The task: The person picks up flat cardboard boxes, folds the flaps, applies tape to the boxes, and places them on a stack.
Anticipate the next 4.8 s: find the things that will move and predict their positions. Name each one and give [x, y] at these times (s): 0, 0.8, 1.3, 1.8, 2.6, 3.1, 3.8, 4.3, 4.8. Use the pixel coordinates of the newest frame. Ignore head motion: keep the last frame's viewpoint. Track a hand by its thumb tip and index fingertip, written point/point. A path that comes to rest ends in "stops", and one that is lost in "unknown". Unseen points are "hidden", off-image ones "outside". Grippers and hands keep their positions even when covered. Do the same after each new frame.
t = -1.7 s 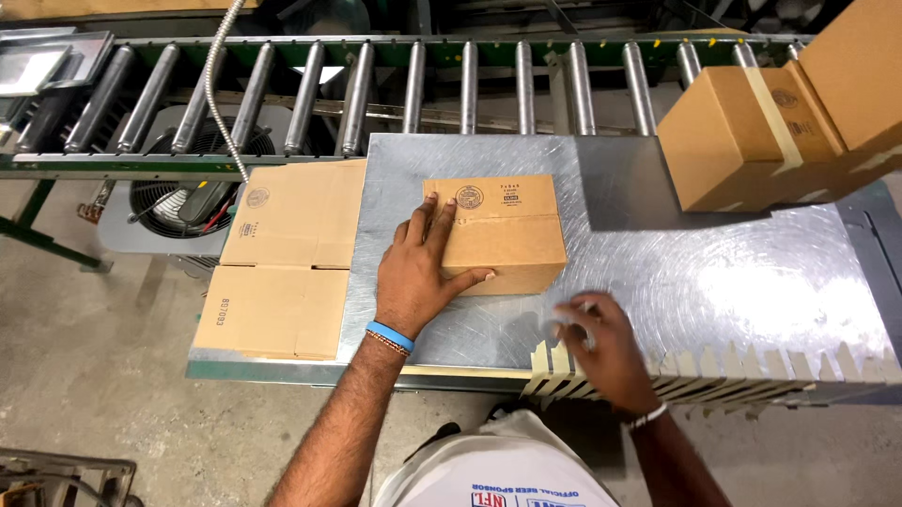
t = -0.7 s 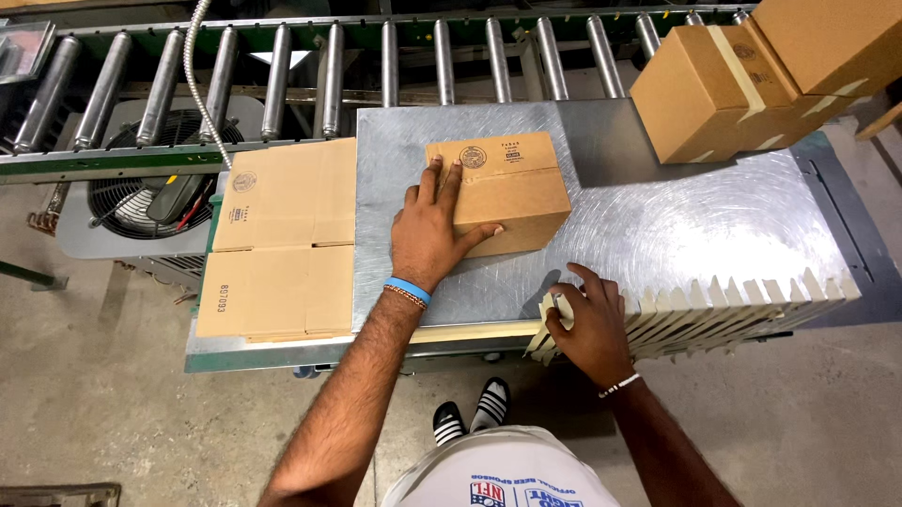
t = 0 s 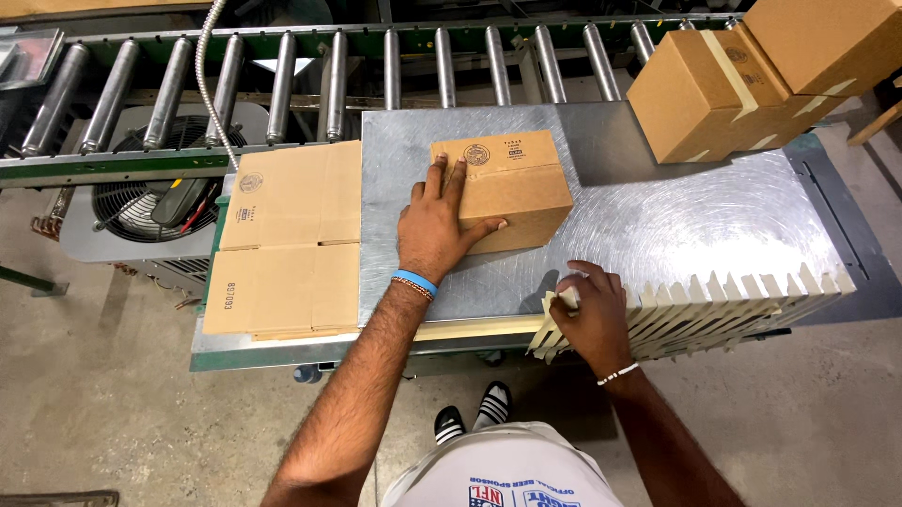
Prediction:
masking tape strip: [560, 318] [560, 318] [561, 317] [557, 350] [554, 285] [513, 196] [495, 171] [485, 168] [485, 174]
left hand: [504, 226]/[463, 164] [503, 225]/[463, 164] [504, 225]/[462, 164] [501, 223]/[460, 163] [503, 223]/[476, 170] [489, 198]/[475, 169] [463, 212]/[458, 191] [417, 183]/[423, 190] [428, 188]/[428, 193]
right hand: [557, 305]/[560, 292] [553, 296]/[554, 291] [550, 305]/[551, 286] [570, 344]/[569, 353] [576, 255]/[594, 244] [516, 157]/[540, 119] [520, 155]/[554, 128] [528, 155]/[559, 141] [530, 158]/[557, 142]

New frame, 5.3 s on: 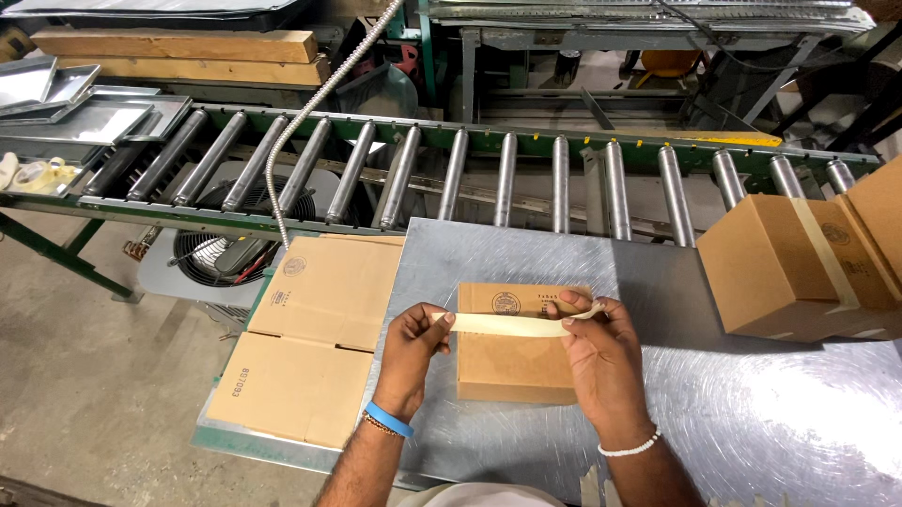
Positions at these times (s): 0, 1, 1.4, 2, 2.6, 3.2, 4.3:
masking tape strip: [512, 325] [514, 325] [519, 323] [528, 320] [528, 326] [521, 309] [527, 320]
left hand: [451, 316]/[450, 324] [452, 320]/[446, 338] [490, 347]/[484, 307] [487, 345]/[483, 304] stops
right hand: [566, 323]/[589, 310] [563, 323]/[582, 307] [566, 322]/[577, 303] [604, 317]/[606, 317] [606, 328]/[605, 336] [585, 300]/[591, 313] [601, 318]/[601, 331]

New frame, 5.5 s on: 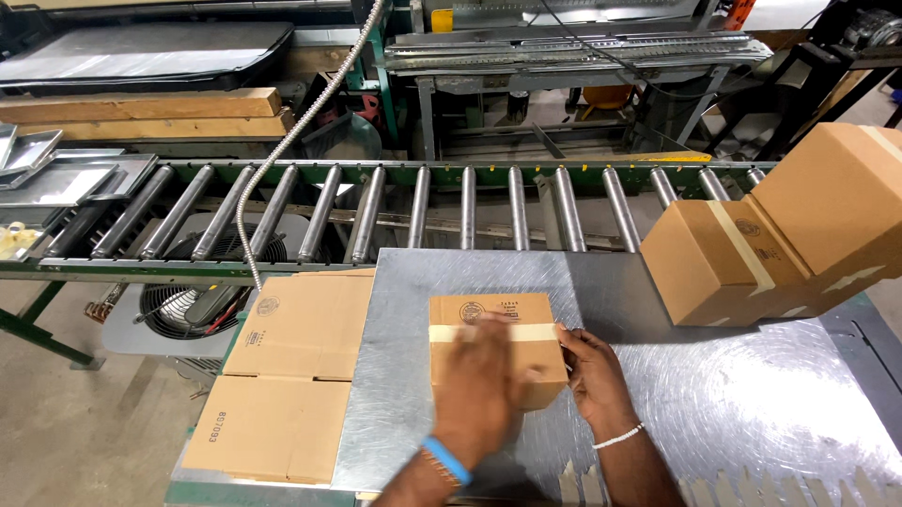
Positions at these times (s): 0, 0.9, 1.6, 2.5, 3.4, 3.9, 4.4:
small cardboard box: [496, 349] [495, 367] [506, 411] [671, 241] [805, 191] [786, 201] [795, 213]
masking tape strip: [496, 332] [493, 362] [517, 393] [675, 236] [830, 169] [819, 177] [819, 177]
left hand: [540, 366]/[508, 322] [461, 395]/[429, 338] [440, 444]/[430, 391] [639, 273]/[588, 241] [787, 182]/[699, 202] [490, 315]/[473, 302] [359, 376]/[360, 373]
right hand: [557, 329]/[567, 344] [590, 351]/[553, 344] [543, 490]/[611, 412] [731, 342]/[784, 316] [825, 362]/[862, 359] [735, 336]/[798, 312] [730, 250]/[826, 230]

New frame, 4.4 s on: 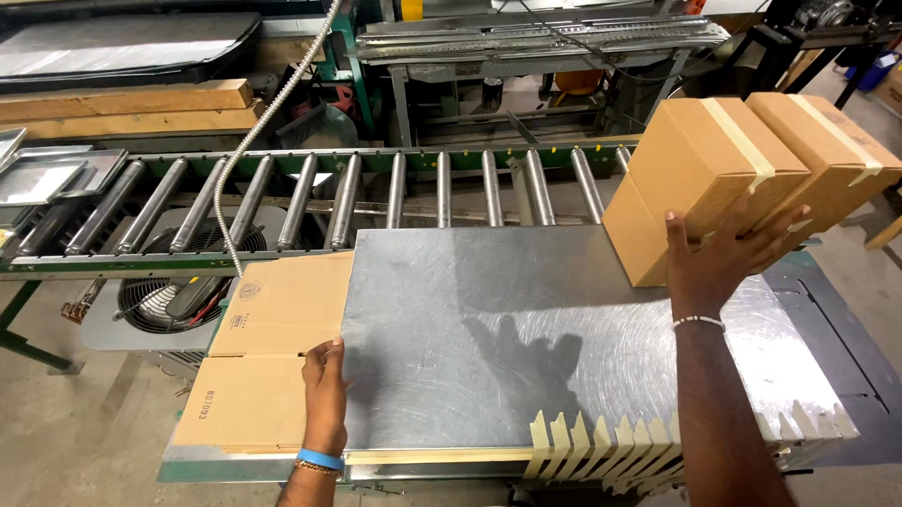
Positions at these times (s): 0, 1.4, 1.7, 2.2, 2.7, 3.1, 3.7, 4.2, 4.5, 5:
larger cardboard box: [265, 353] [265, 353] [271, 352] [264, 354] [130, 384] [432, 380] [516, 322] [522, 294] [506, 305] [492, 320]
left hand: [335, 343]/[337, 343] [281, 379]/[261, 390] [291, 410]/[251, 449] [261, 438]/[252, 442] outside [255, 388]/[279, 364] [430, 315]/[375, 262] [493, 289]/[437, 247] [442, 311]/[429, 287] [457, 329]/[432, 312]
right hand: [671, 209]/[751, 185] [629, 263]/[701, 234] [528, 336]/[558, 301] [480, 365]/[495, 335] [464, 404]/[487, 359] [543, 400]/[529, 368] [592, 374]/[616, 288] [565, 300]/[582, 245] [560, 291]/[572, 240] [569, 286]/[530, 257]

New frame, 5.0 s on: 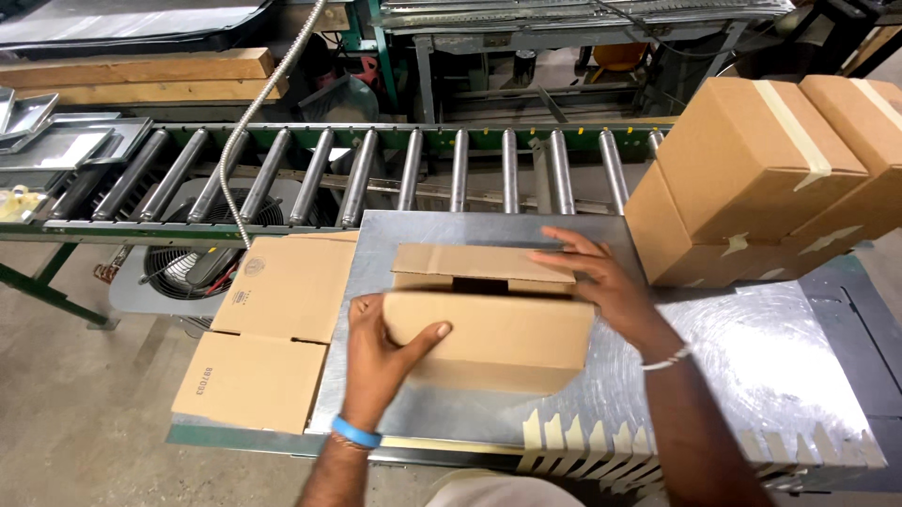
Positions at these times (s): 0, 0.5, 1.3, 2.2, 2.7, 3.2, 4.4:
masking tape strip: [531, 438] [531, 438] [528, 445] [527, 446] [521, 467] outside [494, 324]
left hand: [446, 327]/[422, 307] [450, 330]/[445, 281] [467, 364]/[437, 280] [466, 362]/[439, 279] [468, 361]/[442, 278] [468, 355]/[440, 279] [489, 339]/[452, 281]
right hand: [571, 288]/[531, 254] [524, 320]/[538, 266] [533, 421]/[536, 398] [542, 413]/[535, 408] [539, 470]/[536, 470] outside [507, 269]/[542, 254]

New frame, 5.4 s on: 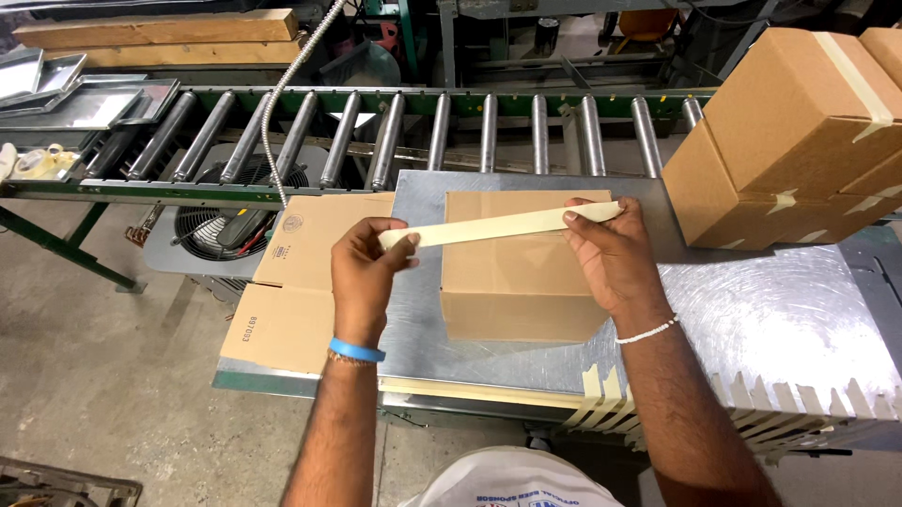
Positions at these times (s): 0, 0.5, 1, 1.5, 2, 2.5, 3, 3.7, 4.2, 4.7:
masking tape strip: [500, 225] [508, 225] [508, 229] [508, 229] [512, 231] [519, 232] [521, 231] [525, 231] [539, 223] [541, 222]
left hand: [412, 239]/[405, 229] [428, 220]/[423, 219] [425, 225]/[425, 224] [427, 232]/[423, 225] [435, 228]/[432, 226] [444, 235]/[441, 243] [443, 218]/[445, 234] [477, 257]/[468, 216] [474, 258]/[466, 218] [469, 256]/[466, 223]
right hand: [569, 215]/[615, 207] [583, 217]/[619, 211] [586, 222]/[619, 214] [588, 223]/[619, 213] [591, 223]/[622, 213] [587, 223]/[622, 214] [588, 226]/[620, 211] [591, 226]/[620, 215] [639, 219]/[648, 216] [649, 211]/[658, 216]

